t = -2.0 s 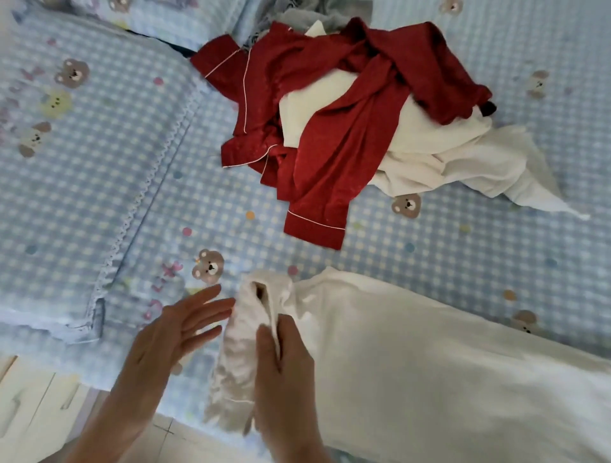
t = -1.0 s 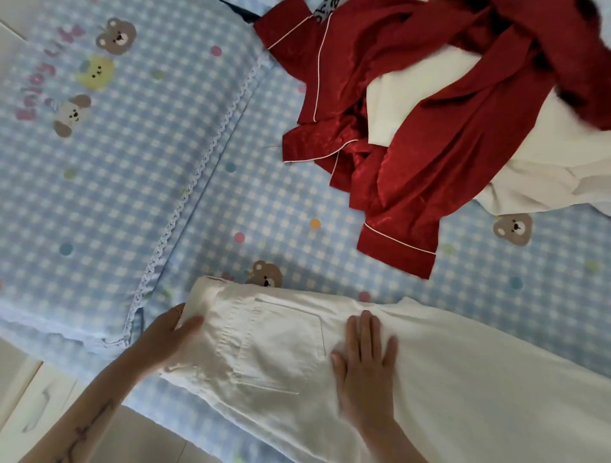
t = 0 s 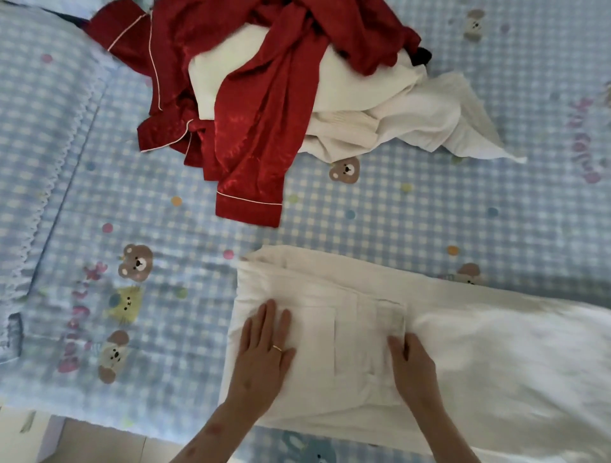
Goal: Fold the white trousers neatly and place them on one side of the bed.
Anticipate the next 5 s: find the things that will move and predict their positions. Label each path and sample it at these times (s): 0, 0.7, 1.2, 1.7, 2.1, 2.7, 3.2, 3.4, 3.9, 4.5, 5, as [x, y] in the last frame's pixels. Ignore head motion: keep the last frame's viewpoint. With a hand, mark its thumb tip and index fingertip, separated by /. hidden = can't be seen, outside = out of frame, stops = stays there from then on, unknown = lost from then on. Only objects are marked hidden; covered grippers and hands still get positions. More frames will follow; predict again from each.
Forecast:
white trousers: [420, 353] [442, 355] [442, 355] [552, 390] [467, 371] [328, 344] [328, 344] [335, 347] stops
left hand: [289, 341]/[282, 313] [362, 330]/[363, 297] [563, 325]/[568, 295] outside [493, 275]/[498, 281] [265, 308]/[284, 279] [307, 291]/[306, 276] [399, 271]/[403, 265] [413, 267]/[410, 271] [419, 283]/[403, 289] [412, 299]/[415, 306]
right hand: [392, 336]/[395, 352] [371, 342]/[381, 314] outside outside outside/[504, 418] [302, 337]/[303, 313] [427, 304]/[432, 298] [408, 349]/[417, 344] [398, 441]/[409, 435] [402, 440]/[415, 447] [401, 440]/[409, 447]

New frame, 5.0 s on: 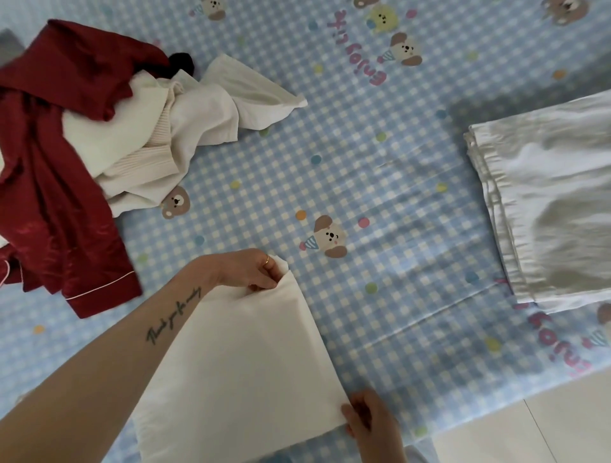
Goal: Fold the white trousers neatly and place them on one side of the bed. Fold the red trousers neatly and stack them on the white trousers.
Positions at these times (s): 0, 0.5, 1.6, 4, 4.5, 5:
white trousers: [239, 368] [238, 370] [247, 365] hidden hidden [557, 180]
red satin trousers: [52, 138] [52, 138] [52, 138] [64, 146] [108, 186] [158, 231]
left hand: [275, 286]/[282, 289] [273, 288]/[281, 291] [179, 418]/[166, 413] unknown
right hand: [343, 409]/[349, 411] [342, 407]/[349, 411] [300, 337]/[319, 324] [78, 108]/[73, 80] unknown

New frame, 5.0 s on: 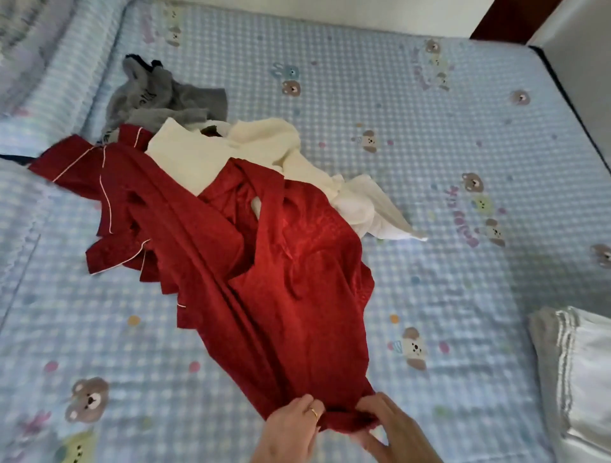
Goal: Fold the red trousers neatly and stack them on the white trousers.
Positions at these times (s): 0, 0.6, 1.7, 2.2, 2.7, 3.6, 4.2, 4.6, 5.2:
red satin trousers: [291, 286] [334, 347] [354, 347] [389, 386] [426, 444] [402, 270] [386, 292] [389, 303] [390, 328]
left hand: [338, 461]/[332, 431] outside [298, 448]/[309, 421] outside outside [313, 330]/[324, 304] [264, 337]/[260, 341] [280, 369]/[270, 348] outside/[232, 431]
right hand: [349, 438]/[349, 416] [487, 438]/[470, 423] [550, 418]/[524, 395] outside [561, 461]/[547, 456] [441, 335]/[441, 327] [454, 349]/[450, 340] [479, 364]/[467, 350] [439, 386]/[424, 381]

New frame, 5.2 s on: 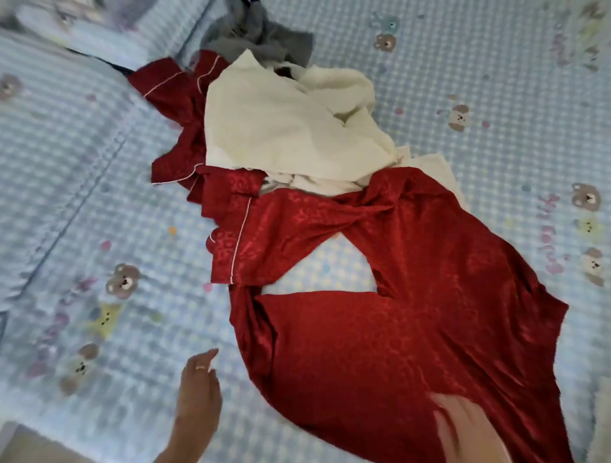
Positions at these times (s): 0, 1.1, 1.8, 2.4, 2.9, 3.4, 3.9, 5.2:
red satin trousers: [401, 315] [342, 242] [207, 242] [227, 268] [178, 300] [245, 295] [294, 267] [272, 246]
left hand: [209, 378]/[218, 349] [210, 235]/[213, 233] [79, 265]/[55, 248] [49, 315]/[42, 304] [63, 358]/[60, 356] [96, 334]/[104, 308] [197, 184]/[198, 175] [159, 152]/[161, 146]
right hand: [435, 394]/[420, 384] [293, 88]/[302, 78] [132, 258]/[150, 250] [127, 340]/[130, 341] [91, 282]/[98, 273] [142, 346]/[155, 315] [312, 169]/[333, 155] [307, 178]/[311, 176]

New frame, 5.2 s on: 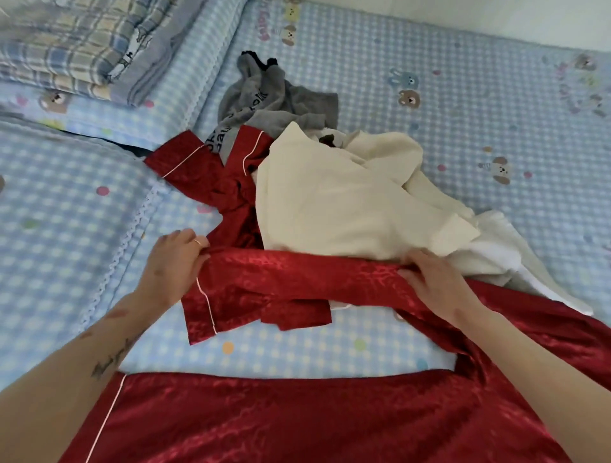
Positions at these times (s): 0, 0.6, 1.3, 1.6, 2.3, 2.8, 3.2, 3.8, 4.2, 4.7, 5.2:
red satin trousers: [420, 391] [333, 425] outside outside outside outside outside [419, 455] [419, 455] [301, 452] [266, 449]
left hand: [205, 255]/[206, 246] outside outside outside outside outside outside outside/[362, 446] outside/[246, 432] outside outside
right hand: [400, 270]/[404, 268] outside outside/[432, 462] [573, 401]/[536, 361] outside outside outside outside/[530, 432] outside/[326, 430] [146, 402]/[156, 379] [132, 396]/[141, 379]

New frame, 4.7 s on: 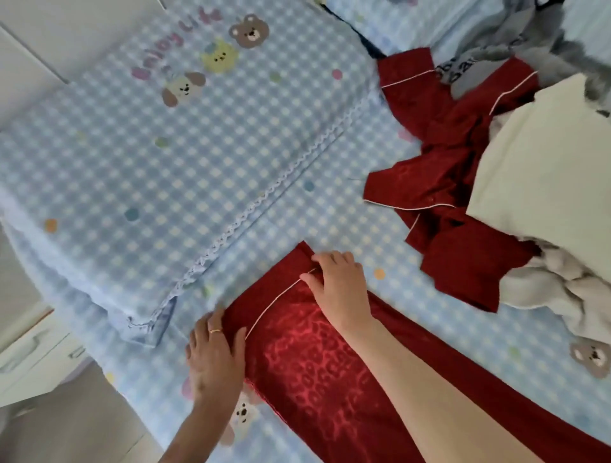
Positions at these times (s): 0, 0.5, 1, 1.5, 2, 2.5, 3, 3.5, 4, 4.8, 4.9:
red satin trousers: [391, 401] [367, 377] outside outside outside outside outside outside [449, 462] hidden hidden
left hand: [239, 330]/[223, 313] [241, 322]/[238, 315] outside outside outside outside outside [482, 422]/[537, 450] outside/[405, 454] unknown
right hand: [303, 274]/[312, 261] [292, 262]/[301, 253] [541, 423]/[521, 408] outside outside outside outside outside outside unknown

